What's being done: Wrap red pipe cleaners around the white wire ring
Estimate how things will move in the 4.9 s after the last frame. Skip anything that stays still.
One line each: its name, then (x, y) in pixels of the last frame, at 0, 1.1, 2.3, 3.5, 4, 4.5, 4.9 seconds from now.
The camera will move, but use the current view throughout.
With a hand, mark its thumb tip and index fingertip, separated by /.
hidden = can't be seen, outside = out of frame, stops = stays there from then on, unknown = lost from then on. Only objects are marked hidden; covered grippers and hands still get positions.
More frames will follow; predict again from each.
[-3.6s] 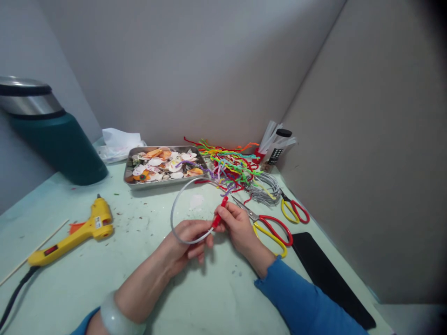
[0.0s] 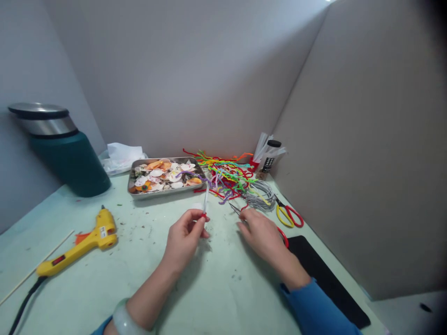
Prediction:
white wire ring with red wrapping: (205, 202) (194, 197) (196, 201) (196, 201) (203, 198) (214, 197) (222, 198)
large red and yellow scissors: (258, 228) (235, 238) (233, 235) (249, 231) (263, 232) stops
red pipe cleaner with coiled end: (243, 208) (227, 232) (217, 255) stops
left hand: (207, 218)/(206, 216) (199, 211)/(198, 210) (199, 212)/(199, 210) (198, 212)/(197, 211) (202, 216)/(202, 215) stops
right hand: (241, 223)/(241, 221) (232, 243)/(229, 224) (234, 240)/(227, 222) (253, 233)/(249, 222) (211, 209)/(205, 208) (205, 212)/(204, 214) (207, 215)/(206, 218)

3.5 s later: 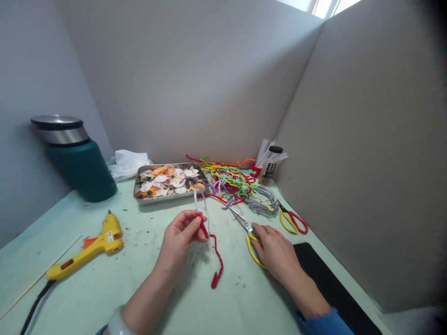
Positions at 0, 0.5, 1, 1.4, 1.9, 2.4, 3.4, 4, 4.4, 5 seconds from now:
white wire ring with red wrapping: (200, 207) (207, 203) (218, 202) (226, 204) (227, 204) (227, 204) (228, 204) (228, 205) (228, 205) (209, 203)
large red and yellow scissors: (253, 237) (266, 236) stops
left hand: (202, 217)/(201, 216) (206, 221)/(206, 220) (209, 221)/(205, 221) (209, 223)/(205, 224) (209, 223)/(206, 224) (209, 223)/(206, 226) (210, 223)/(206, 226) (211, 224)/(206, 226) (211, 222)/(206, 226) (206, 221)/(209, 216)
right hand: (257, 239)/(253, 228) (215, 214)/(209, 214) (210, 218)/(209, 219) (211, 220)/(211, 223) (210, 221)/(211, 225) (210, 220)/(210, 224) (210, 220)/(211, 224) (210, 220)/(211, 224) (210, 219)/(210, 225) (213, 216)/(211, 216)

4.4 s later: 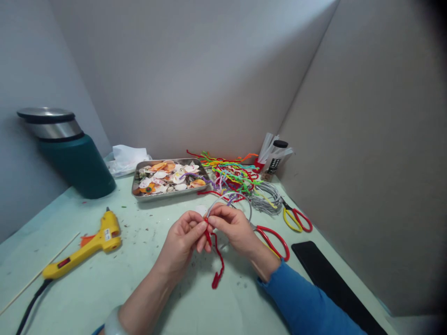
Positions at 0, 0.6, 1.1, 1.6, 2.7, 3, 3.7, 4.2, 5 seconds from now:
white wire ring with red wrapping: (228, 204) (209, 201) (201, 202) (205, 201) stops
left hand: (211, 222)/(205, 225) (205, 220)/(209, 215) (210, 221)/(208, 219) (209, 222)/(206, 220) (208, 220)/(206, 218) (204, 218)/(206, 216) (208, 218)/(210, 218) (209, 221)/(209, 220) (205, 218)/(205, 216)
right hand: (209, 218)/(210, 224) (213, 215)/(211, 215) (212, 220)/(210, 222) (212, 221)/(210, 224) (212, 218)/(210, 220) (214, 218)/(212, 222) (212, 221)/(208, 220) (212, 223)/(211, 226) (213, 220)/(213, 219)

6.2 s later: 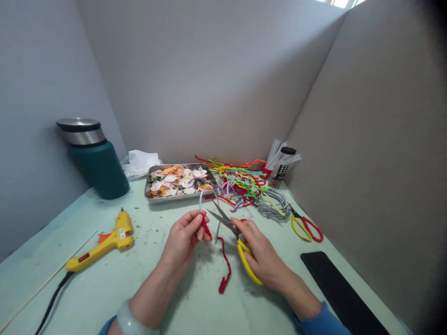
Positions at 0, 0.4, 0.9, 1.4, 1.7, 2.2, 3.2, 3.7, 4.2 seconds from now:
white wire ring with red wrapping: (208, 207) (211, 206) (207, 208) (209, 208) (210, 209) (210, 210) (206, 207) (216, 205) (224, 208)
large red and yellow scissors: (241, 242) (241, 244) (241, 243) (242, 243) (242, 244) (242, 245) (262, 242) (273, 242) (273, 242)
left hand: (204, 215)/(206, 214) (207, 217)/(210, 216) (207, 219)/(209, 215) (208, 218)/(211, 216) (208, 218)/(212, 215) (208, 217)/(212, 215) (206, 216)/(206, 216) (210, 218)/(211, 217) (217, 225)/(217, 227)
right hand: (241, 245)/(231, 220) (235, 248)/(231, 228) (242, 248)/(232, 226) (244, 248)/(233, 226) (245, 249)/(233, 226) (244, 250)/(232, 228) (265, 239)/(265, 236) (221, 219)/(216, 220) (219, 223)/(220, 227)

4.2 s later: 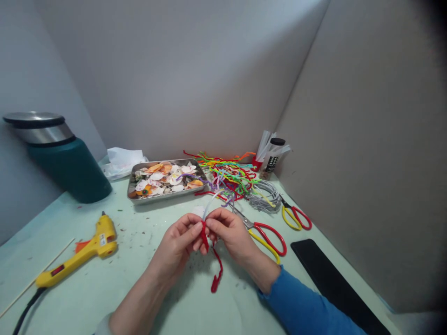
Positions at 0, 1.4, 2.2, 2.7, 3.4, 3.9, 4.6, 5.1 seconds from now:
white wire ring with red wrapping: (212, 205) (222, 210) (224, 209) (224, 209) (221, 209) (208, 206) (199, 202) (200, 200)
red pipe cleaner with coiled end: (220, 264) (220, 264) (220, 264) (220, 264) (220, 264) (220, 264) (220, 264) (211, 238)
left hand: (205, 223)/(205, 225) (209, 226)/(205, 228) (208, 226)/(205, 230) (208, 225)/(205, 230) (208, 224)/(205, 230) (204, 221)/(207, 216) (202, 219)/(204, 215) (204, 224)/(208, 218)
right hand: (206, 222)/(208, 225) (207, 223)/(207, 228) (208, 224)/(208, 231) (208, 225)/(208, 228) (207, 224)/(209, 227) (214, 218)/(207, 212) (215, 218)/(206, 217) (215, 239)/(217, 243)

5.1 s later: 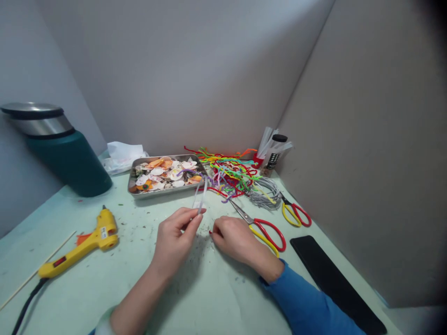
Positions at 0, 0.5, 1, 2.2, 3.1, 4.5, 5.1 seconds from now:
white wire ring with red wrapping: (200, 195) (194, 201) (194, 201) (194, 201) (194, 201) (194, 201) (196, 205)
red pipe cleaner with coiled end: (211, 233) (224, 253) (218, 225) (221, 210) (215, 202) (222, 209) (223, 208)
left hand: (205, 219)/(209, 213) (207, 231)/(213, 228) (221, 232)/(221, 246) (215, 227)/(212, 236) (211, 223)/(214, 232) (217, 229)/(213, 240) (210, 224)/(210, 234)
right hand: (215, 234)/(217, 237) (210, 228)/(213, 230) (225, 200)/(225, 205) (225, 203)/(222, 212) (213, 216)/(213, 223) (214, 215)/(220, 223) (217, 210)/(216, 214)

